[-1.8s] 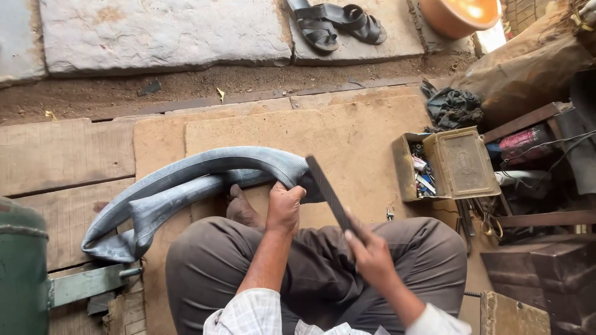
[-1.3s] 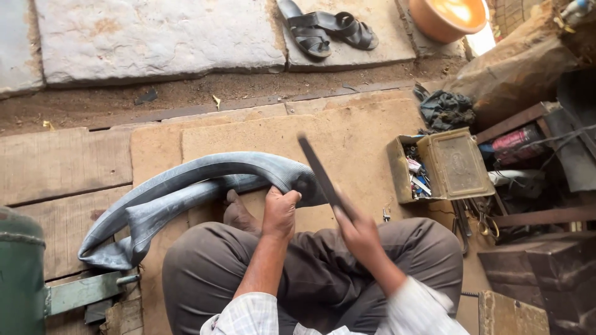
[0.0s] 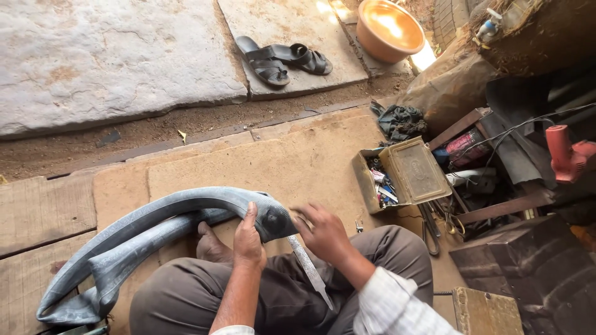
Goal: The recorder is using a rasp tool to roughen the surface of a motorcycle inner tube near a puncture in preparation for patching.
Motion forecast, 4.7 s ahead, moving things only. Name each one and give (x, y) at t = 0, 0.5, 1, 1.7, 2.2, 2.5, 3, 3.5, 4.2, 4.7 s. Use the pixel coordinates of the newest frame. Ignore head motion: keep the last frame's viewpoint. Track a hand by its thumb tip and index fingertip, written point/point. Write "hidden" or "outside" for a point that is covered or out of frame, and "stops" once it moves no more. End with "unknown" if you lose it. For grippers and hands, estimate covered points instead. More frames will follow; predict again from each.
long metal rasp: (308, 268) (308, 268) (308, 268) (308, 268) (308, 268) (308, 268) (308, 268) (308, 268) (326, 232) (303, 202)
left hand: (250, 204)/(264, 200) (252, 205)/(241, 207) (276, 211)/(265, 207) (269, 206)/(262, 211) (264, 203)/(261, 210) (249, 203)/(253, 209) (265, 196)/(221, 177) (258, 201)/(267, 200) (266, 202)/(267, 198) (280, 218)/(266, 194)
right hand: (294, 218)/(296, 211) (282, 207)/(276, 208) (283, 213)/(274, 212) (281, 208)/(274, 208) (288, 201)/(282, 202) (291, 197)/(285, 197) (295, 203)/(289, 205) (306, 203)/(300, 197) (320, 226)/(319, 215) (317, 229)/(308, 225)

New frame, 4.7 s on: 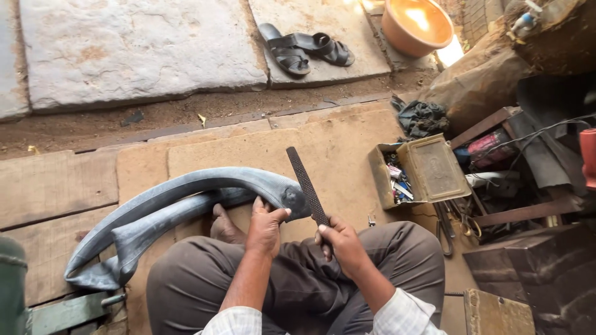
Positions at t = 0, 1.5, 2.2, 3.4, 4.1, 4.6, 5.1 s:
grey rubber inner tube: (175, 187) (171, 187) (171, 189) (173, 192) (176, 188) (173, 188) (162, 194)
long metal rasp: (310, 197) (314, 224) (295, 201) (280, 189) (286, 185) hidden hidden
left hand: (287, 211)/(274, 187) (286, 208)/(286, 195) (285, 210)/(287, 193) (286, 210)/(289, 194) (287, 210)/(290, 196) (284, 210)/(285, 198) (280, 208)/(282, 196)
right hand: (322, 225)/(314, 220) (332, 253)/(328, 228) (311, 230)/(309, 204) (299, 217)/(295, 193) (300, 212)/(296, 188) unknown

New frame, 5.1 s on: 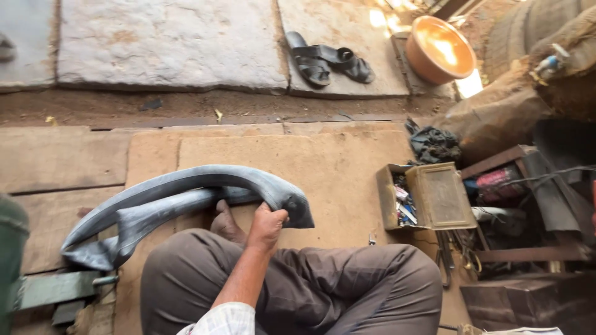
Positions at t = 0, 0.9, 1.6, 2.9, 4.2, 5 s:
long metal rasp: hidden (475, 244) (316, 200) (317, 222) (314, 232) (298, 178)
right hand: outside/(579, 164) (401, 225)/(386, 241) (328, 232)/(320, 228) (333, 256)/(329, 237) (329, 267)/(327, 245) (309, 214)/(309, 196)

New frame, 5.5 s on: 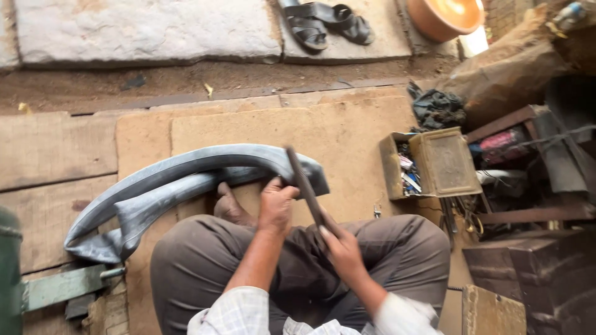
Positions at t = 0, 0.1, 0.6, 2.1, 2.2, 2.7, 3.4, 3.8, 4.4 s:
long metal rasp: (308, 195) (295, 172) (308, 201) (286, 147) (296, 165) (287, 147) (295, 142) (294, 169) (303, 181)
left hand: (297, 188)/(299, 176) (295, 188)/(297, 177) (294, 190)/(295, 179) (290, 189)/(291, 179) (290, 190)/(290, 178) (289, 188)/(291, 178) (290, 189)/(289, 176) (290, 191)/(291, 179) (273, 174)/(284, 171)
right hand: (322, 231)/(319, 209) (309, 208)/(307, 185) (322, 233)/(319, 211) (302, 188)/(300, 167) (316, 203)/(312, 182) (303, 185)/(302, 165) (311, 186)/(310, 164) (310, 207)/(308, 185) (317, 212)/(314, 193)

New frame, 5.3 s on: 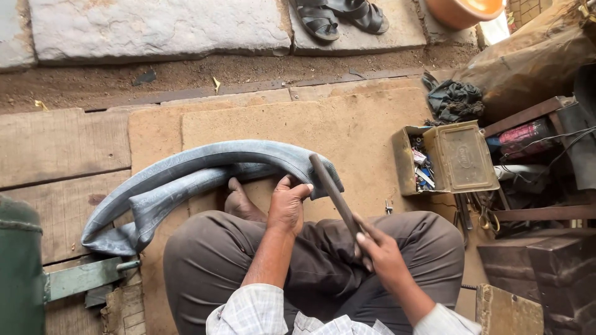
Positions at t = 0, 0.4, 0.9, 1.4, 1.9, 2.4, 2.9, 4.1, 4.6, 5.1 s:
long metal rasp: (339, 204) (307, 144) (310, 164) (333, 197) (329, 215) (325, 176) (301, 151) (297, 149) (303, 165) (318, 191)
right hand: (359, 237)/(354, 215) (323, 182)/(321, 162) (326, 197)/(323, 177) (346, 226)/(343, 207) (350, 248)/(346, 226) (342, 212)/(338, 193) (316, 187)/(313, 167) (313, 185)/(311, 166) (319, 195)/(316, 175) (334, 223)/(331, 204)

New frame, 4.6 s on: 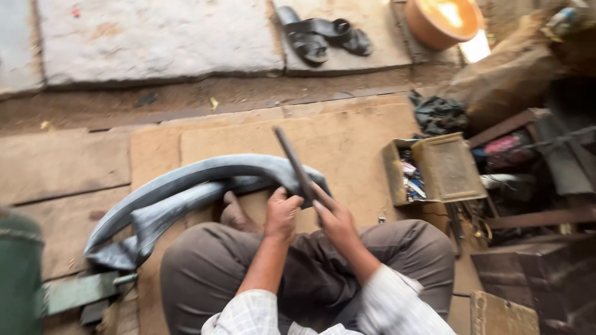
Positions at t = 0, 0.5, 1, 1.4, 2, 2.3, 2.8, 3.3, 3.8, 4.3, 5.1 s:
long metal rasp: (301, 177) (317, 201) (326, 213) (294, 146) (296, 154) (318, 215) (326, 194) (301, 167) (296, 157) (299, 179) (294, 149)
right hand: (317, 205)/(314, 186) (333, 231)/(330, 213) (345, 245)/(340, 224) (311, 185)/(309, 166) (314, 191)/(312, 172) (339, 243)/(336, 223) (346, 228)/(341, 211) (320, 201)/(317, 183) (310, 188)/(308, 171) (316, 209)/(313, 189) (312, 185)/(310, 164)

